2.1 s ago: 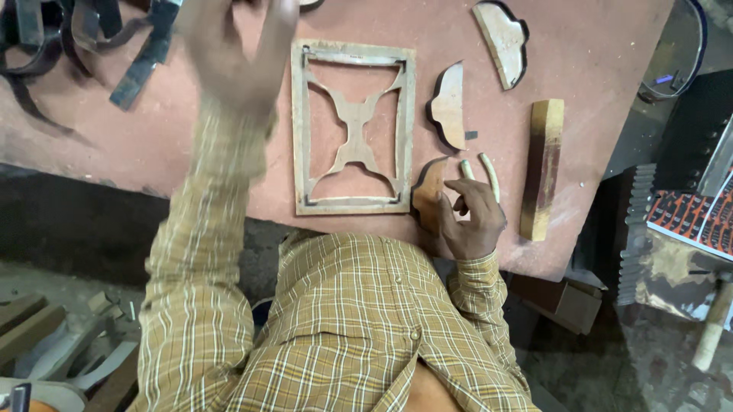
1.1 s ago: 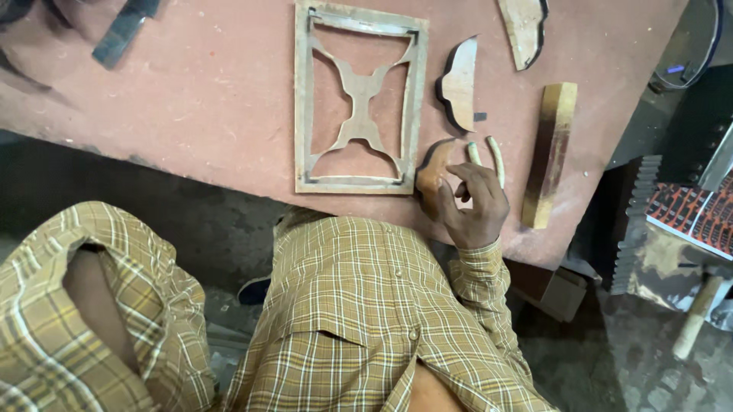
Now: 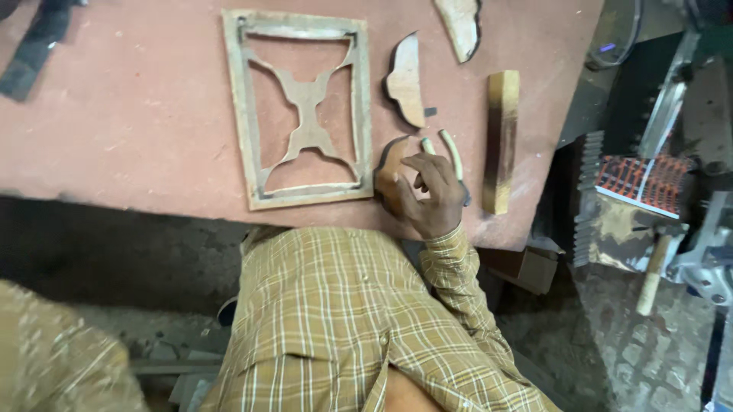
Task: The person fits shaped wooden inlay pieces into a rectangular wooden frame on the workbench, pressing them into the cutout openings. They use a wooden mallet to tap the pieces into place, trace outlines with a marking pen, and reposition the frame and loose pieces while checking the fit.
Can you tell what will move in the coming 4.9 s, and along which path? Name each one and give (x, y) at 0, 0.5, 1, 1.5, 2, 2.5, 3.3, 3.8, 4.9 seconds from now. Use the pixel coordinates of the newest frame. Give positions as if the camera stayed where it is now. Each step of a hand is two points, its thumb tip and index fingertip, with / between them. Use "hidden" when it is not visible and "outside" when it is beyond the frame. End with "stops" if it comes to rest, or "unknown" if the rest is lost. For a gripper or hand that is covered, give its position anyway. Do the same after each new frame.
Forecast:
rectangular wooden frame with cutouts: (306, 112) (306, 112) (306, 112) (306, 112) (306, 112) (306, 112) (306, 112) (306, 112) (298, 128)
short scalloped wooden inlay: (405, 80) (405, 80) (404, 72) (407, 69) (415, 57) (414, 58) (419, 60) (437, 38) (309, 78)
short bent black metal strip: (386, 86) (386, 86) (386, 85) (394, 88) (405, 75) (405, 75) (402, 70) (409, 63) (409, 63)
left hand: (192, 219)/(173, 193) (232, 211)/(214, 188) (333, 188)/(332, 161) (319, 199)/(330, 181) (310, 193)/(317, 169) (295, 193)/(283, 160) (301, 200)/(297, 173) (302, 199)/(297, 173) (305, 217)/(303, 198)
right hand: (400, 174)/(408, 158) (426, 143)/(435, 130) (396, 105)/(422, 74) (419, 89)/(424, 47) (429, 86)/(427, 63) (417, 88)/(424, 60) (400, 84)/(427, 40) (443, 32)/(450, 24) (308, 109)/(319, 58)

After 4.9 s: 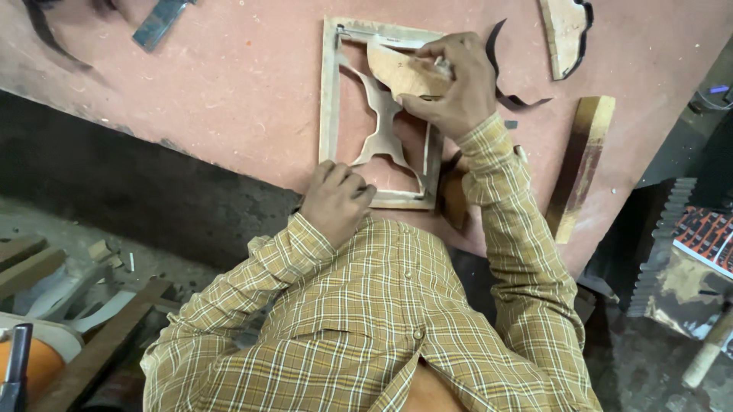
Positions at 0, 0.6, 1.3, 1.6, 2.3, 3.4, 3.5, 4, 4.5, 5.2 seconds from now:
rectangular wooden frame with cutouts: (384, 119) (377, 109) (379, 92) stops
short scalloped wooden inlay: (407, 72) (375, 62) (382, 67) (384, 62) (380, 60) (387, 68) (387, 68) (385, 70) (388, 68) (382, 150)
left hand: (368, 205)/(370, 186) (357, 70)/(355, 12) (337, 54)/(343, 39) (341, 42)/(349, 32) (333, 63)/(341, 35) (347, 75)/(355, 57) (348, 74)/(356, 58) (348, 70)/(352, 57) (346, 67)/(338, 18) (349, 145)/(371, 117)
right hand: (397, 102)/(421, 55) (393, 91)/(388, 44) (414, 63)/(405, 28) (412, 55)/(405, 21) (411, 53)/(406, 22) (420, 53)/(416, 34) (420, 49)/(419, 36) (419, 54)/(417, 42) (428, 44)/(425, 37) (400, 170)/(419, 138)

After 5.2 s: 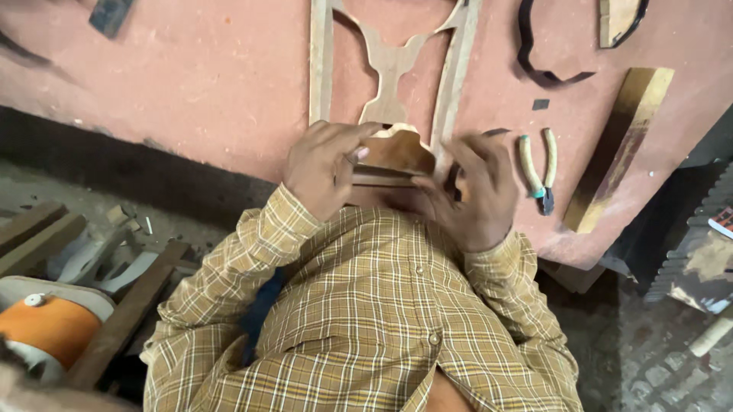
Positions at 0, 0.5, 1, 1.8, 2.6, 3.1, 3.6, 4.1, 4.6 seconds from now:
short scalloped wooden inlay: (393, 150) (378, 148) (377, 145) (383, 144) stops
short bent black metal strip: (528, 64) (528, 64) (528, 64) (528, 64) (541, 55) (550, 49) (549, 95) (524, 51) (530, 55)
left hand: (353, 149)/(379, 117) (354, 176)/(348, 137) (341, 166)/(344, 136) (344, 155)/(347, 132) (345, 166)/(353, 133) (341, 166)/(351, 134) (341, 165)/(350, 137) (349, 170)/(354, 137) (350, 170)/(356, 136)
right hand: (413, 180)/(436, 144) (406, 173)/(410, 139) (409, 163)/(396, 136) (403, 157)/(419, 143) unknown

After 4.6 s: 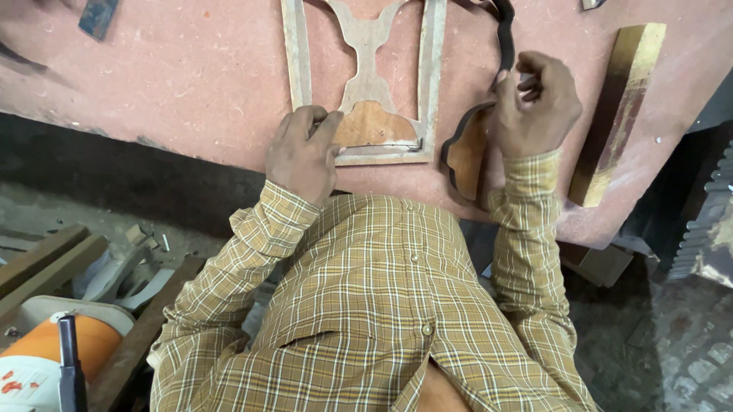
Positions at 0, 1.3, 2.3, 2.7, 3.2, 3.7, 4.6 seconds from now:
short scalloped wooden inlay: (373, 126) (373, 126) (370, 130) (232, 61) (225, 66) (227, 59) (365, 127)
short bent black metal strip: (505, 16) (503, 18) (482, 16) (368, 105) (364, 103) stops
left hand: (334, 149)/(337, 113) (334, 149)/(338, 113) (313, 147)/(320, 116) (228, 106)/(208, 81) (318, 132)/(316, 124) (214, 106)/(182, 65) (337, 156)/(329, 118)
right hand: (509, 72)/(520, 60) (457, 125)/(465, 111) (492, 66)/(495, 59) (410, 121)/(409, 111) (405, 123)/(406, 117) (407, 128)/(419, 95) (400, 145)/(394, 108)

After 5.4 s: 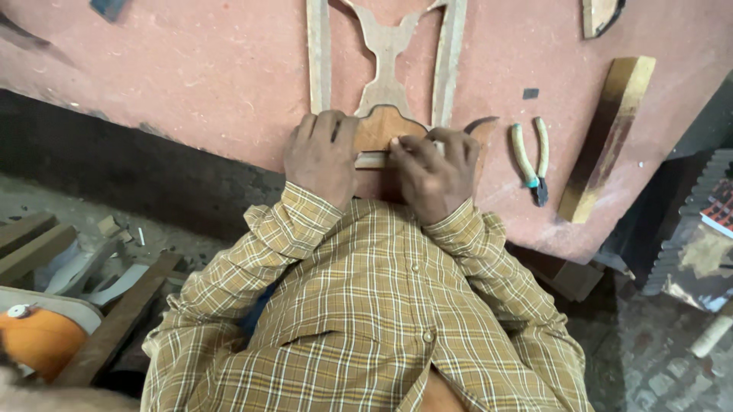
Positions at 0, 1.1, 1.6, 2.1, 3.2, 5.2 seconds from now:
rectangular wooden frame with cutouts: (386, 64) (351, 36) (361, 53) hidden (388, 60) (399, 72)
short scalloped wooden inlay: (386, 127) (298, 92) (307, 9) hidden (338, 20) (342, 32)
short bent black metal strip: (385, 106) (319, 67) (328, 19) hidden (364, 36) (367, 50)
left hand: (352, 152)/(355, 117) (263, 111)/(263, 74) unknown
right hand: (406, 153)/(398, 135) (440, 22)/outside (407, 150)/(427, 139) (462, 166)/(478, 145) (507, 139)/(498, 122) outside

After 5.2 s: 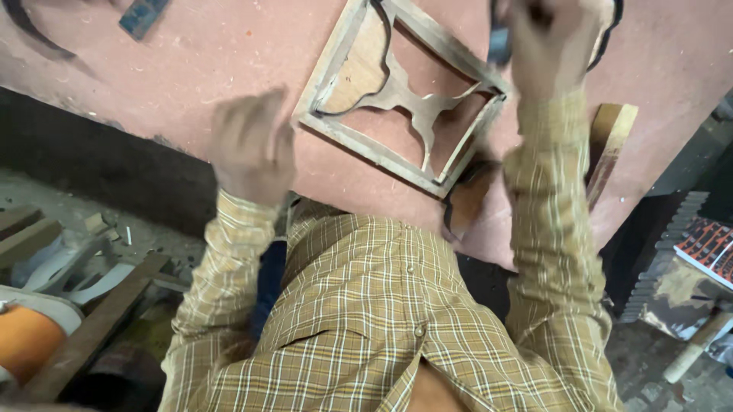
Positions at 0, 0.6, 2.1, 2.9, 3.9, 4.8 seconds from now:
long scalloped wooden inlay: hidden hidden (407, 53) (399, 140) stops
long bent black metal strip: (498, 34) (402, 116) (243, 13) stops
left hand: (288, 117)/(283, 88) (364, 115)/(357, 105) (322, 115)/(313, 77) (364, 135)/(385, 109) (359, 132)/(369, 113) (365, 132)/(382, 110)
right hand: (499, 27)/(494, 15) (426, 143)/(429, 132) (414, 89)/(433, 47) (425, 171)/(437, 147) (459, 172)/(465, 159) (419, 162)/(438, 131)

